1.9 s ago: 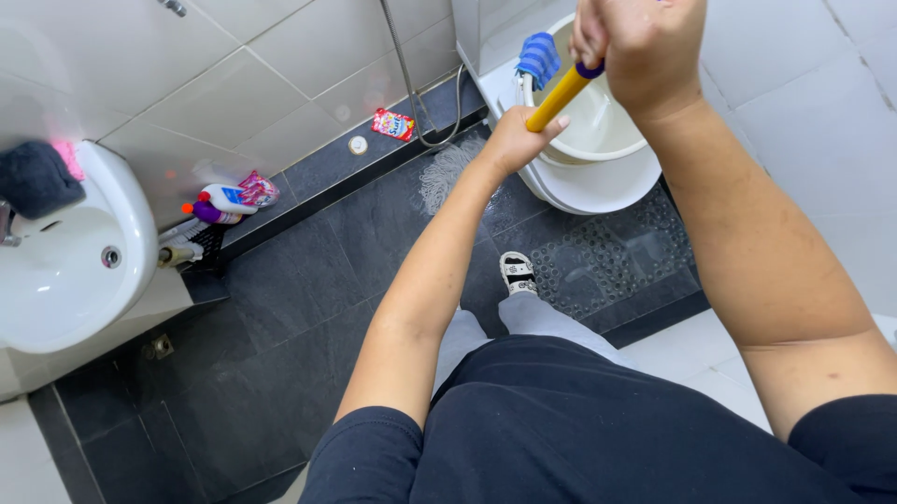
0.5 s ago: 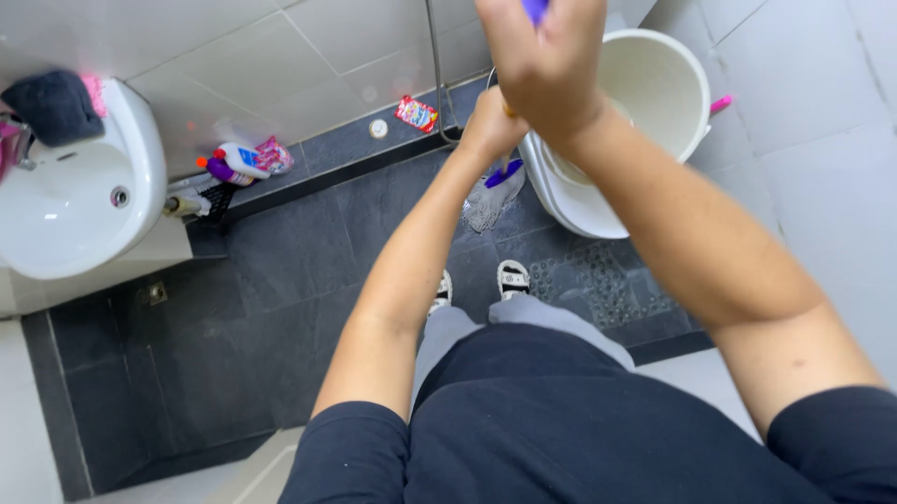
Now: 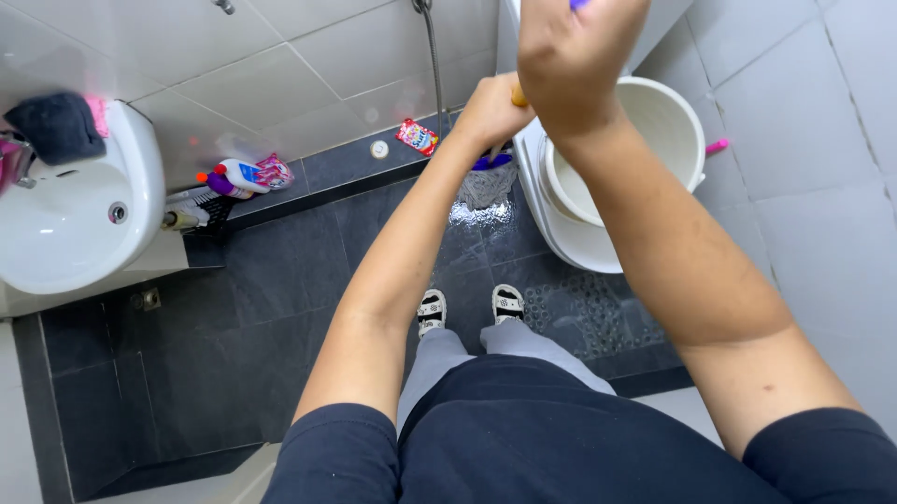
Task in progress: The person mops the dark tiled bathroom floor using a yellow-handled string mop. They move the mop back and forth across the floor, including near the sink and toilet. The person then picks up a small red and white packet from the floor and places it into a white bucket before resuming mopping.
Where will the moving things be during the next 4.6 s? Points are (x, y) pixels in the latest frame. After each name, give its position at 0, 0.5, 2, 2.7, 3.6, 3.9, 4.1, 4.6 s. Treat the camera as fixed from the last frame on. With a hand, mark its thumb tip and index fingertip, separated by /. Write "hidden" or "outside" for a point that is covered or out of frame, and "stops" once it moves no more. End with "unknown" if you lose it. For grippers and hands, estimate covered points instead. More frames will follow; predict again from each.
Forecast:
yellow-handled string mop: (517, 98) outside outside stops
red and white detergent packet: (418, 136) (418, 136) (418, 136) (418, 136) (413, 157) (434, 164) (477, 156) (621, 169)
left hand: (543, 101)/(537, 89) (529, 23)/outside (422, 106)/(408, 77) (414, 176)/(409, 155) (406, 178)/(410, 157) (420, 178)/(426, 153) (458, 179)/(470, 150) (599, 183)/(622, 163)

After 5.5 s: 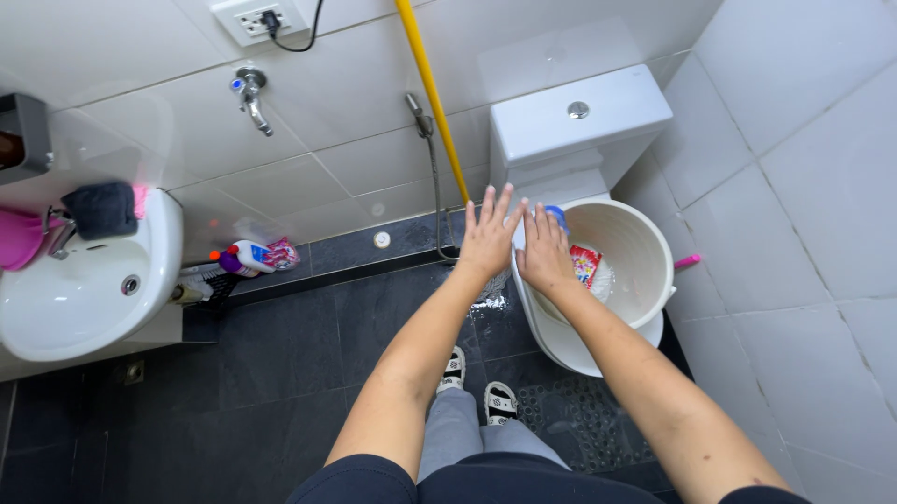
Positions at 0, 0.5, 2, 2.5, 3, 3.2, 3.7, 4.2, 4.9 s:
yellow-handled string mop: (442, 123) (442, 123) (566, 304) (609, 356) (591, 435) (585, 430) (550, 414) (462, 416) (317, 407)
left hand: (509, 244)/(526, 200) (431, 152)/(420, 104) (597, 313)/(583, 315) (671, 390)/(622, 398) (625, 425)/(599, 434) (617, 425)/(591, 430) (575, 427)/(556, 413) (495, 415)/(477, 420) (342, 397)/(330, 403)
right hand: (519, 252)/(531, 207) (440, 142)/(444, 96) (696, 363)/(690, 382) unknown

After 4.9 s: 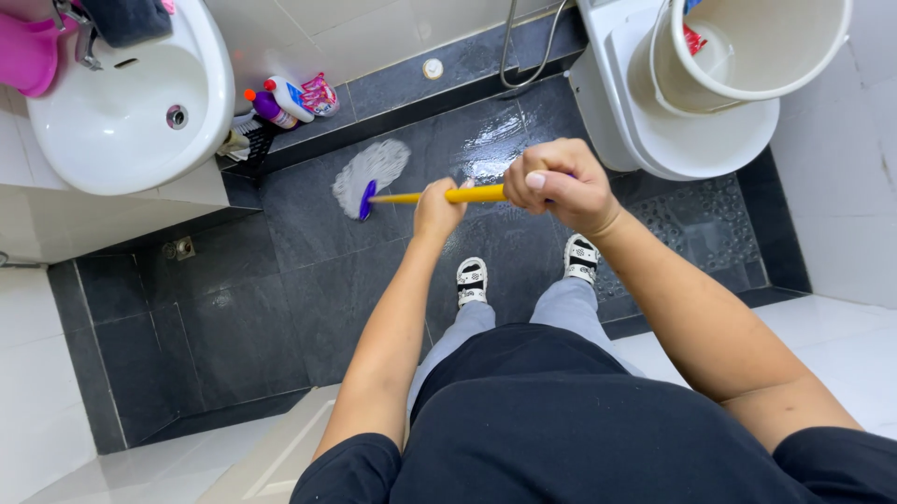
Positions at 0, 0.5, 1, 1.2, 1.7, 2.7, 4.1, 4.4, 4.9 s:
yellow-handled string mop: (451, 196) (524, 199) (755, 131) (770, 125) (736, 136) (544, 136) (754, 115) (662, 170) (487, 231)
left hand: (473, 187)/(457, 198) (522, 203)/(506, 209) (721, 136)/(702, 148) (739, 135)/(724, 137) (701, 159)/(709, 149) (553, 159)/(535, 142) (748, 128)/(725, 131) (663, 174)/(644, 180) (496, 235)/(476, 232)
right hand: (536, 185)/(555, 199) (677, 195)/(717, 202) outside outside outside (733, 99)/(705, 123) outside outside (594, 163)/(616, 173)

